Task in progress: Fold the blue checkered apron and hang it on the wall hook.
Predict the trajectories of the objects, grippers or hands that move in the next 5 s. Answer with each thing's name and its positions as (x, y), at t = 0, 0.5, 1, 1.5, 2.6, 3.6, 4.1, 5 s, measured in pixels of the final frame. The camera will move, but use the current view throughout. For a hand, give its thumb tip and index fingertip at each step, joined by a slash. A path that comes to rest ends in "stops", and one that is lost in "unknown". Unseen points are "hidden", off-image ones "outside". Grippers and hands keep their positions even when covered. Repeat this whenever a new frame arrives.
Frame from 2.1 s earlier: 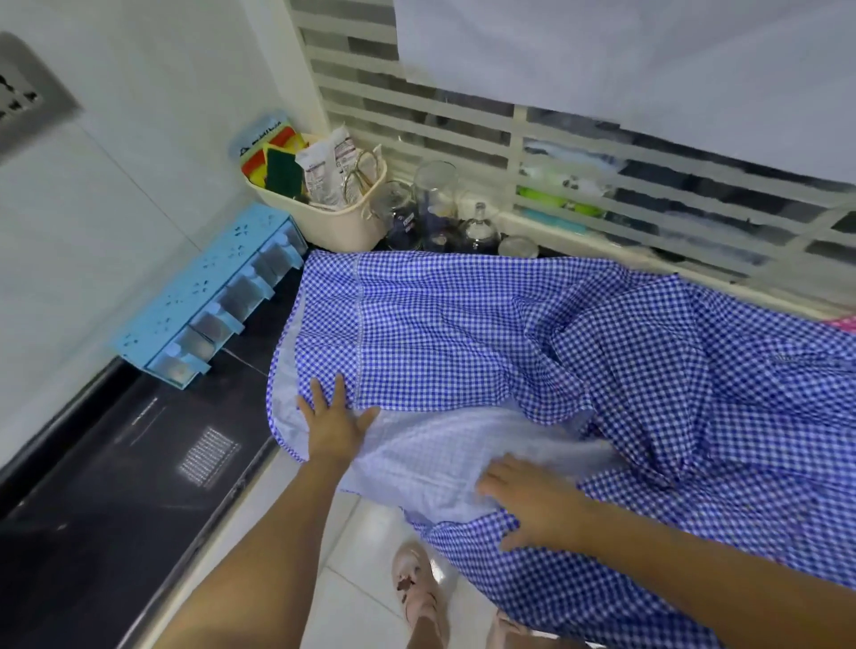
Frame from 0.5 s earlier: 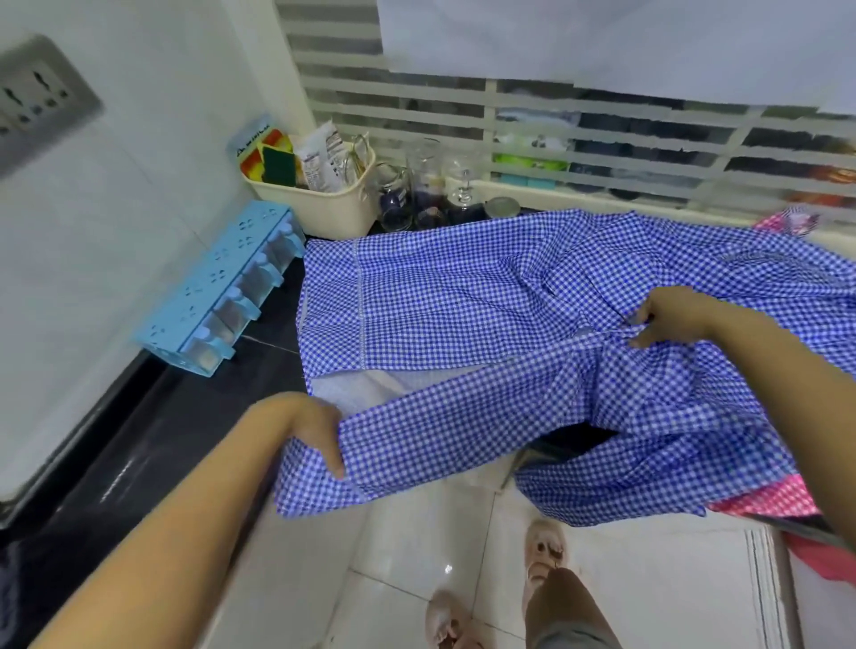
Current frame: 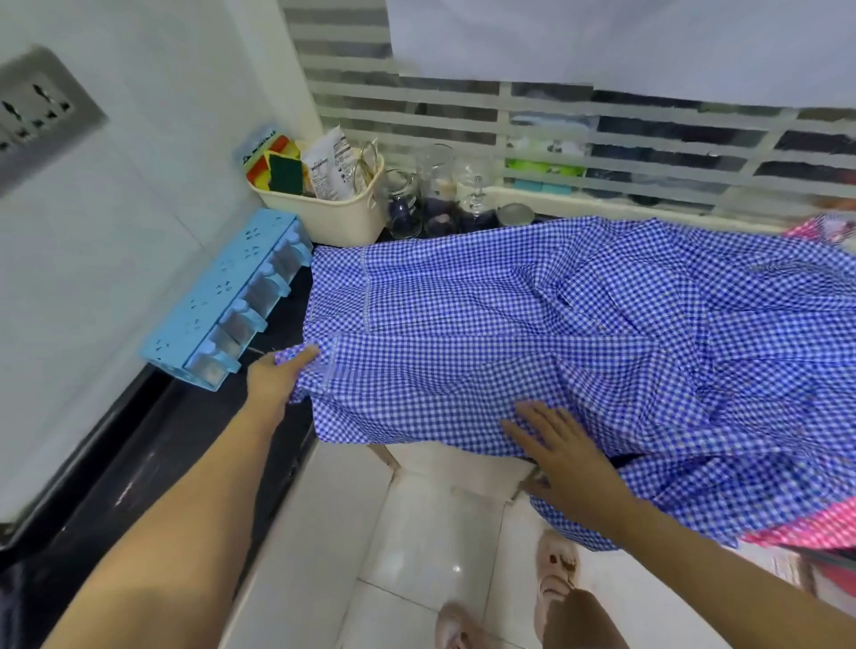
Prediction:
blue checkered apron: (588, 341) (578, 348) (579, 370) (554, 377) (528, 350) (454, 327) (455, 346) (450, 329)
left hand: (315, 351)/(308, 362) (354, 432)/(338, 430) (367, 419)/(379, 412) (206, 424)/(175, 432) (344, 378)/(284, 356) (327, 368)/(280, 349) (354, 368)/(332, 329) (372, 352)/(331, 310)
right hand: (518, 483)/(512, 416) (568, 496)/(543, 441) (534, 489)/(533, 484) (607, 536)/(547, 436) (489, 346)/(504, 323) (315, 333)/(303, 313) (333, 301)/(321, 291) (342, 331)/(332, 311)

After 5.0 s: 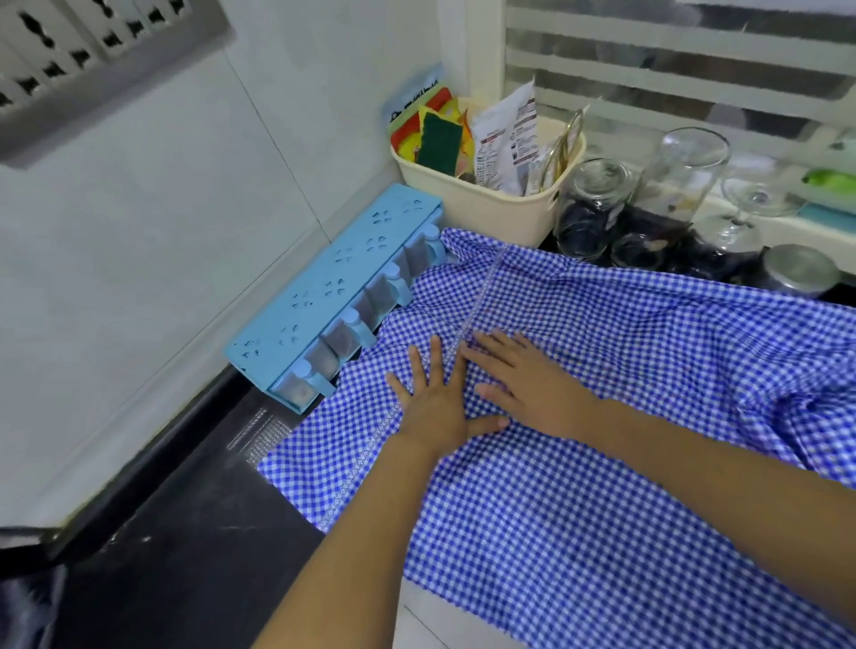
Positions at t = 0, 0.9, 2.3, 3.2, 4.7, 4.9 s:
blue checkered apron: (642, 428) (726, 478) outside outside outside outside
left hand: (506, 419)/(459, 341) (451, 422)/(386, 374) outside/(787, 542) outside/(786, 544) outside/(791, 542) outside/(816, 549)
right hand: (476, 388)/(462, 345) (547, 423)/(534, 391) unknown

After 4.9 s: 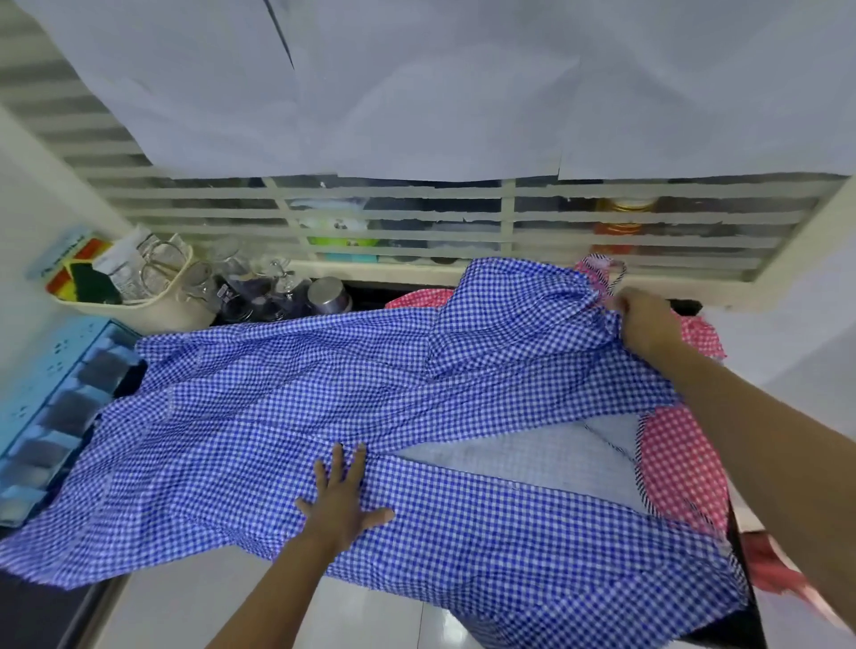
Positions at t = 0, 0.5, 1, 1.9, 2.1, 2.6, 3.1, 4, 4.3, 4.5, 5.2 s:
blue checkered apron: (395, 428) (398, 434) (394, 449) (393, 441) (389, 438) (358, 471) (338, 480) (370, 453) (370, 461) (365, 461) (366, 469)
left hand: (397, 510)/(356, 444) (395, 494)/(348, 439) (398, 488)/(357, 437) (485, 505)/(450, 435) (485, 503)/(449, 434) (471, 493)/(437, 432) (449, 448)/(476, 464) (490, 478)/(455, 461) (482, 502)/(459, 442) (505, 608)/(493, 520) (482, 598)/(487, 528)
right hand: (629, 316)/(620, 316) (591, 445)/(575, 418) (601, 489)/(588, 479) (554, 319)/(556, 298) (575, 299)/(570, 303) (581, 329)/(606, 361) (494, 555)/(538, 617) (554, 392)/(569, 403) (615, 376)/(613, 368) (601, 487)/(597, 501) outside

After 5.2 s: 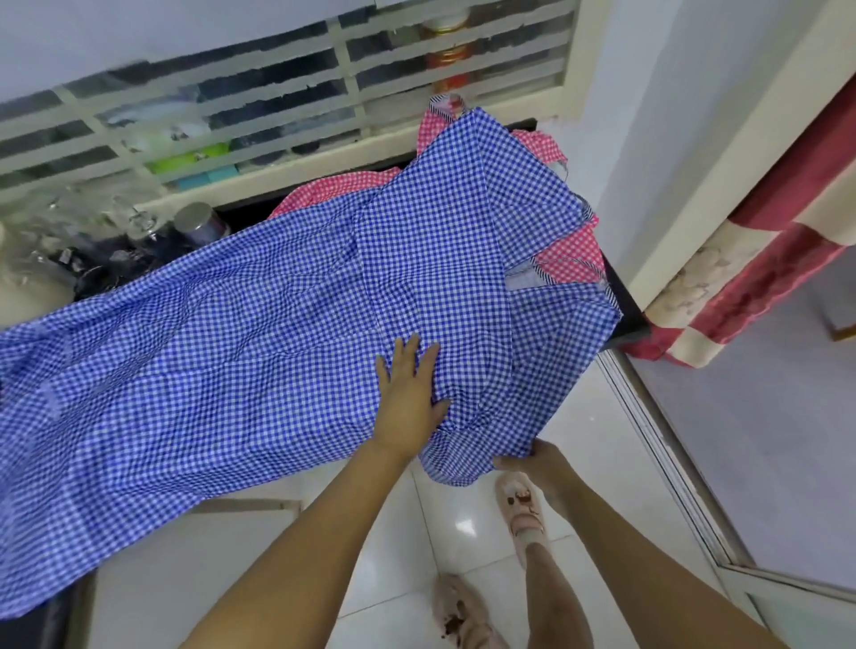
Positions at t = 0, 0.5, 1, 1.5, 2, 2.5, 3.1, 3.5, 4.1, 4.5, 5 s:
blue checkered apron: (308, 348) (310, 373) (313, 390) (276, 397) (228, 417) (275, 351) (305, 326) (316, 310) (332, 330) (312, 342) (262, 356)
left hand: (450, 396)/(433, 343) (432, 465)/(426, 457) (470, 520)/(482, 512) (384, 400)/(440, 417) (382, 402)/(429, 398) (344, 206)/(385, 234) (448, 264)/(444, 267) (457, 300)/(425, 262) (368, 300)/(349, 278) (192, 417)/(159, 400) (16, 479)/outside
right hand: (491, 465)/(499, 455) (504, 471)/(494, 475) (519, 484)/(501, 474) (503, 545)/(491, 511) (557, 370)/(525, 297) (503, 256)/(499, 229) (454, 293)/(471, 277) (517, 224)/(519, 237) (409, 312)/(420, 275) (327, 329)/(363, 281) (165, 419)/(220, 369)

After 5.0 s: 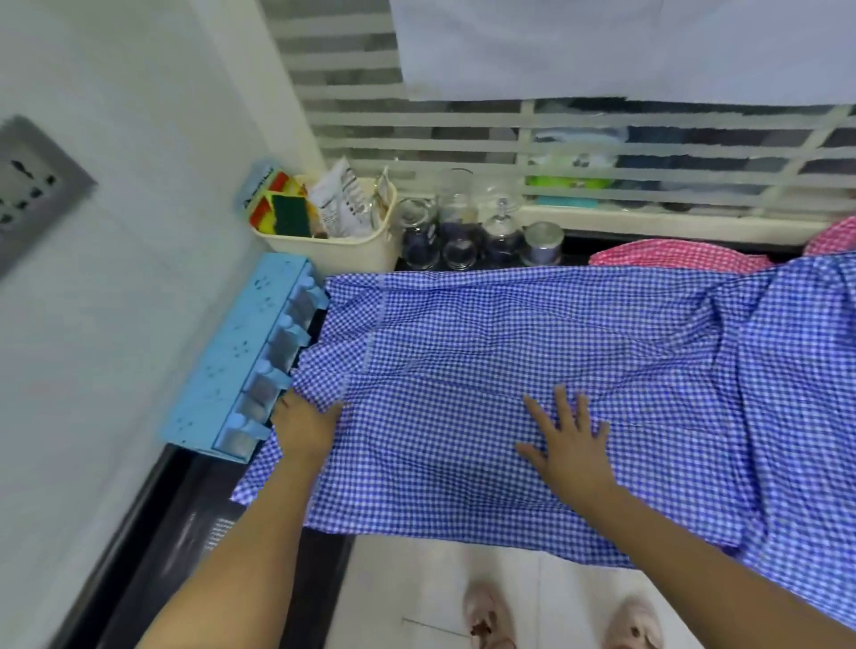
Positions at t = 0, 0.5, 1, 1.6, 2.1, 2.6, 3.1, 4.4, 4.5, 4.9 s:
blue checkered apron: (602, 408) (590, 398) (618, 399) (800, 425) outside (843, 453) (850, 423) (814, 401) (786, 406) (778, 419)
left hand: (342, 405)/(287, 398) (349, 391)/(288, 390) (365, 355)/(359, 364) (718, 331)/(720, 370) outside outside/(843, 323) outside (672, 280)/(665, 274) (637, 288)/(622, 284) (621, 305)/(605, 311)
right hand: (520, 435)/(535, 393) (546, 436)/(552, 391) (545, 432)/(553, 389) (688, 385)/(675, 361) outside outside outside outside outside (839, 360)/(801, 352)

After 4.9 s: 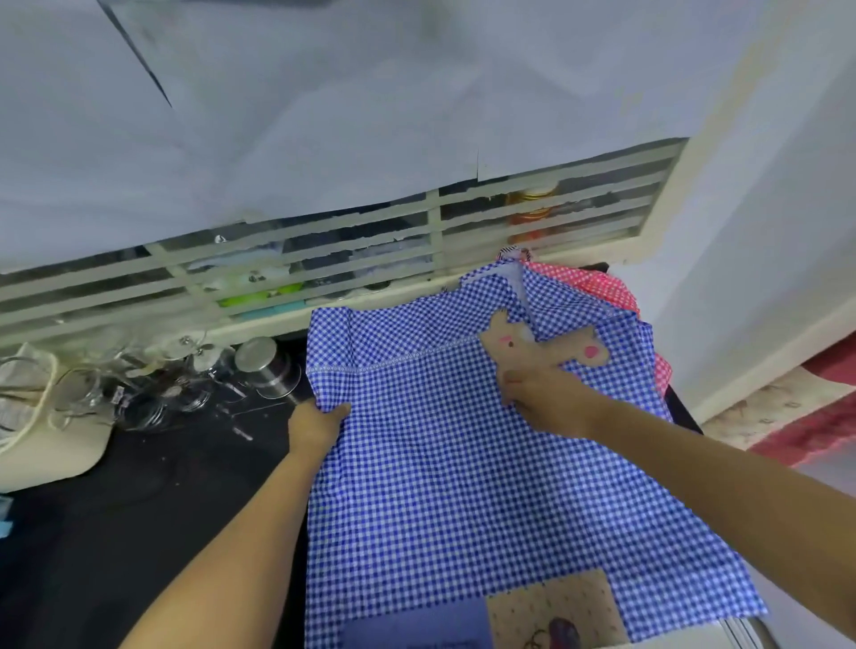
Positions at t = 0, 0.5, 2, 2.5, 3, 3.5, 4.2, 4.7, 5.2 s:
blue checkered apron: (502, 468) (499, 464) (517, 568) outside (565, 591) (520, 498) (541, 515) (546, 529) (539, 530)
left hand: (348, 404)/(340, 412) (360, 401)/(304, 388) outside outside (309, 519)/(306, 524) (346, 434)/(338, 445) (369, 431)/(364, 454) (524, 544)/(490, 471) (519, 574)/(496, 514)
right hand: (524, 396)/(502, 394) (566, 353)/(560, 320) outside/(647, 636) outside (741, 486)/(769, 483) (617, 386)/(600, 386) (635, 412)/(645, 416) (680, 451)/(667, 416) outside/(548, 566)

